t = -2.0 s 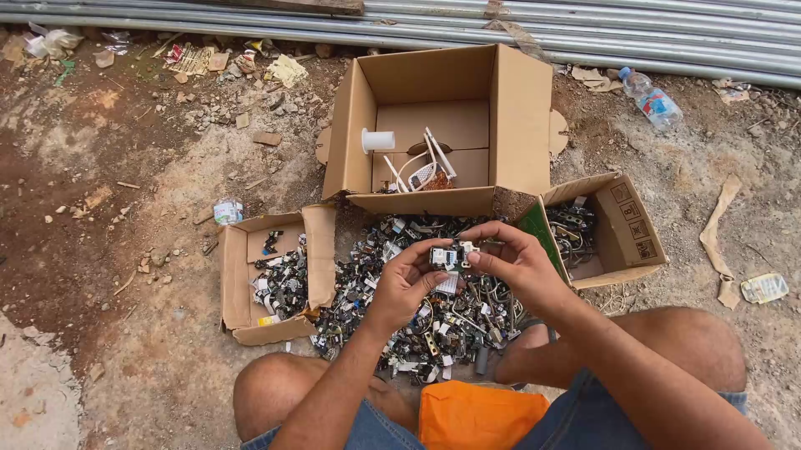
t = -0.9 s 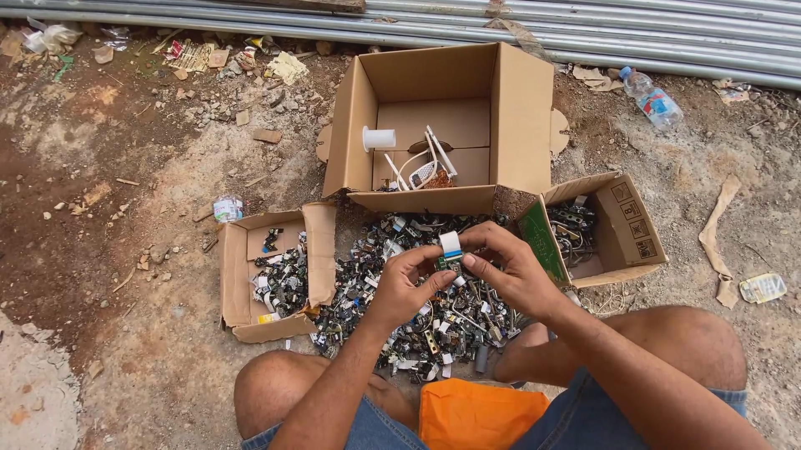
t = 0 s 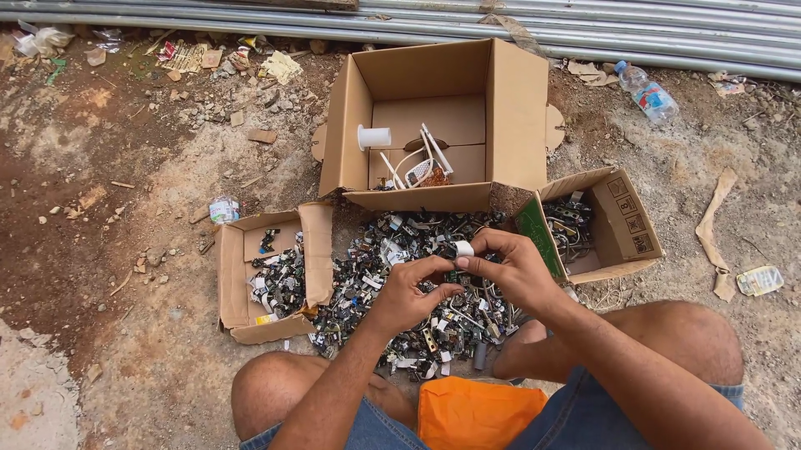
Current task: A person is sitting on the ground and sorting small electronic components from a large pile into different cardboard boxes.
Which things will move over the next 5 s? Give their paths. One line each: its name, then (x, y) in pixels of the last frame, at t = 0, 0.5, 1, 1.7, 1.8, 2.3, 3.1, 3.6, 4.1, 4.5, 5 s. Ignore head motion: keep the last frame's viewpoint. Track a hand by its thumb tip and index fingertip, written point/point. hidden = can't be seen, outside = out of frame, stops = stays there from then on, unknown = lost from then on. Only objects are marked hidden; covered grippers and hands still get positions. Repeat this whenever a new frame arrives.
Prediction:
green circuit board with white ribbon cable: (458, 254) (461, 251) (446, 251) (563, 211) (590, 210) (583, 218) (563, 222) stops
left hand: (459, 283)/(461, 270) (458, 283)/(460, 266) (444, 270)/(438, 252) (445, 279)/(445, 261) (445, 281)/(446, 267) (440, 287)/(438, 275) (443, 272)/(440, 268) (427, 293)/(425, 277) (410, 301)/(409, 284) (420, 303)/(417, 284) (424, 299)/(421, 282)
right hand: (459, 261)/(465, 264) (458, 253)/(463, 257) (457, 257)/(454, 243) (572, 225)/(568, 213) (600, 223)/(596, 210) (581, 228)/(586, 221) (586, 190)/(581, 186) (466, 242)/(470, 238) (447, 305)/(445, 301) (449, 305)/(441, 293) (462, 301)/(456, 288)

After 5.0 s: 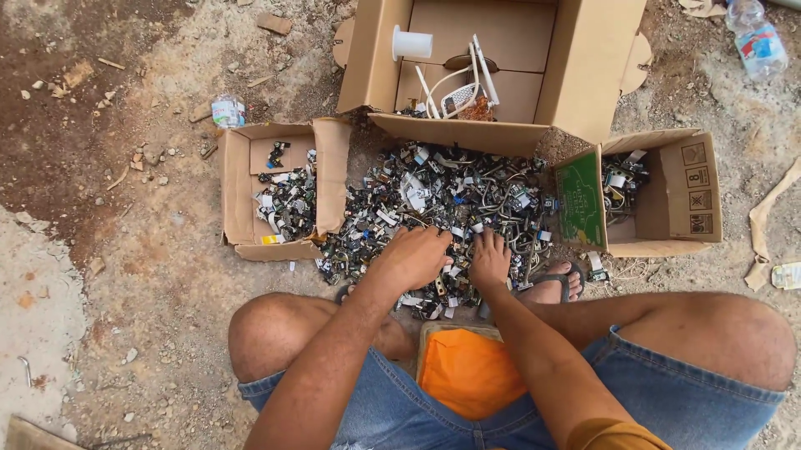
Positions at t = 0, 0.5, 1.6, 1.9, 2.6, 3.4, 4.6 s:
small black and copper component: hidden (486, 229) (428, 181) (423, 173) (415, 165) (418, 167) (620, 184)
left hand: (452, 259)/(449, 237) (448, 258)/(447, 235) (416, 181)/(427, 172) (408, 176)/(419, 165) (408, 174)/(412, 152) (412, 179)/(415, 149) (446, 235)/(440, 230)
right hand: (481, 255)/(476, 239) (483, 244)/(480, 238) (437, 205)/(436, 167) (432, 186)/(432, 156) (419, 179)/(421, 152) (424, 172)/(427, 150) (618, 183)/(622, 185)

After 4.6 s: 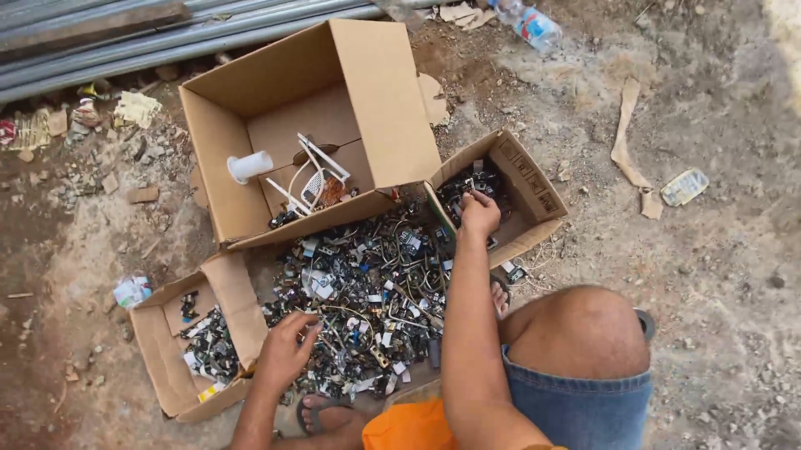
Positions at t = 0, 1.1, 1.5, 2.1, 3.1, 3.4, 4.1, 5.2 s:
circuit board with blue connector: hidden hidden (349, 335) (355, 341) (255, 346) (248, 350) (238, 348) (243, 357)
left hand: (321, 327)/(320, 321) (280, 345)/(283, 333) (245, 374)/(245, 360) (250, 355)/(252, 340) (245, 359)/(249, 339) (240, 365)/(241, 340) (249, 361)/(235, 332) (254, 374)/(243, 342)
right hand: (466, 195)/(471, 194) (382, 240)/(369, 238) (356, 330)/(351, 333) (367, 345)/(361, 333) (274, 373)/(262, 339) (266, 376)/(258, 338) (247, 378)/(234, 335) (257, 354)/(257, 345)

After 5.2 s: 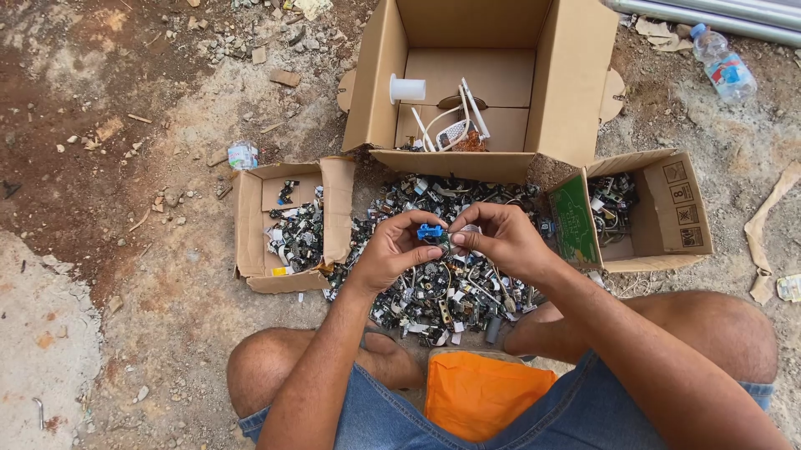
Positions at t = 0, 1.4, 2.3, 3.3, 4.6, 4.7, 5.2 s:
circuit board with blue connector: (437, 235) (445, 226) (444, 232) (650, 170) (624, 196) (629, 196) hidden
left hand: (442, 254)/(440, 222) (441, 242)/(437, 217) (441, 247)/(434, 224) (428, 242)/(429, 227) (436, 246)/(432, 236) (437, 246)/(435, 234) (406, 231)/(408, 214)
right hand: (452, 238)/(451, 231) (459, 235)/(461, 206) (459, 239)/(455, 212) (668, 165)/(679, 135) (629, 214)/(639, 195) (628, 213)/(633, 195) (584, 217)/(575, 207)

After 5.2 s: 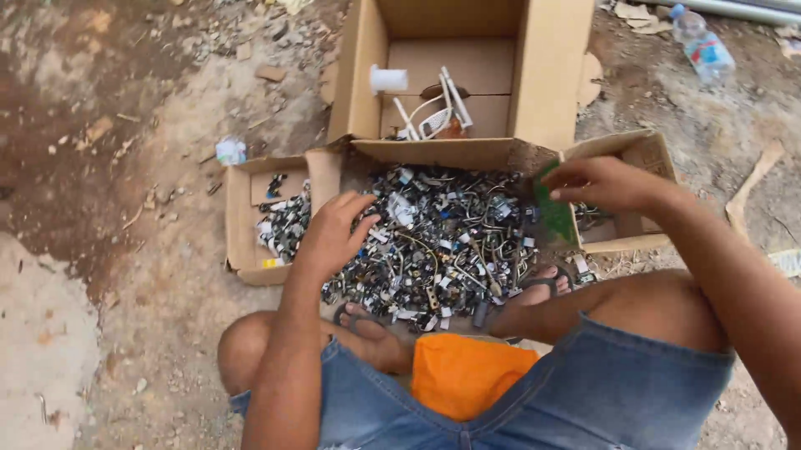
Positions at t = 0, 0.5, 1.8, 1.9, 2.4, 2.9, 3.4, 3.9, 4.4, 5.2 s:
short white cable piece: hidden hidden (359, 206) (352, 195) (373, 174) (622, 168) (576, 179) hidden hidden hidden
left hand: (375, 213)/(377, 197) (347, 222)/(346, 202) (342, 219)/(344, 201) (345, 203)/(343, 200) (360, 188)/(359, 190) (384, 231)/(370, 224) (394, 240)/(375, 230) (399, 227)/(387, 219) (354, 203)/(348, 201) (333, 190)/(333, 183)
right hand: (547, 195)/(541, 186) (431, 260)/(425, 246) (373, 213)/(367, 204) (363, 198)/(357, 188) (397, 176)/(395, 164) (610, 188)/(624, 190) (574, 183)/(581, 183) (592, 159)/(598, 153) (452, 222)/(448, 218) (394, 284)/(391, 275)

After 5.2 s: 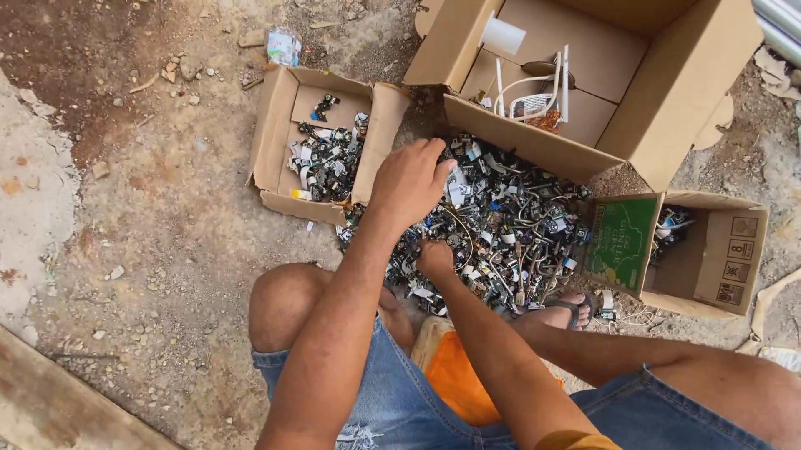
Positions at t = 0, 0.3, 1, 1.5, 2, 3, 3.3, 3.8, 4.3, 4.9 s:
bent grey cable piece: hidden (432, 238) (505, 154) (515, 156) (694, 226) (663, 228) hidden hidden hidden hidden
left hand: (449, 160)/(443, 148) (451, 167)/(444, 154) (489, 162)/(490, 171) (495, 163)/(498, 172) (484, 197)/(479, 189) (497, 209)/(486, 197) (503, 204)/(497, 193) (464, 178)/(461, 167) (464, 162)/(463, 151) (467, 162)/(464, 148)
right hand: (421, 257)/(420, 246) (427, 246)/(428, 238) (510, 195)/(514, 174) (523, 193)/(523, 176) (656, 240)/(668, 243) (664, 242)/(673, 230) (677, 241)/(689, 235) (482, 248)/(479, 244) (452, 253)/(447, 238) (449, 252)/(451, 231)

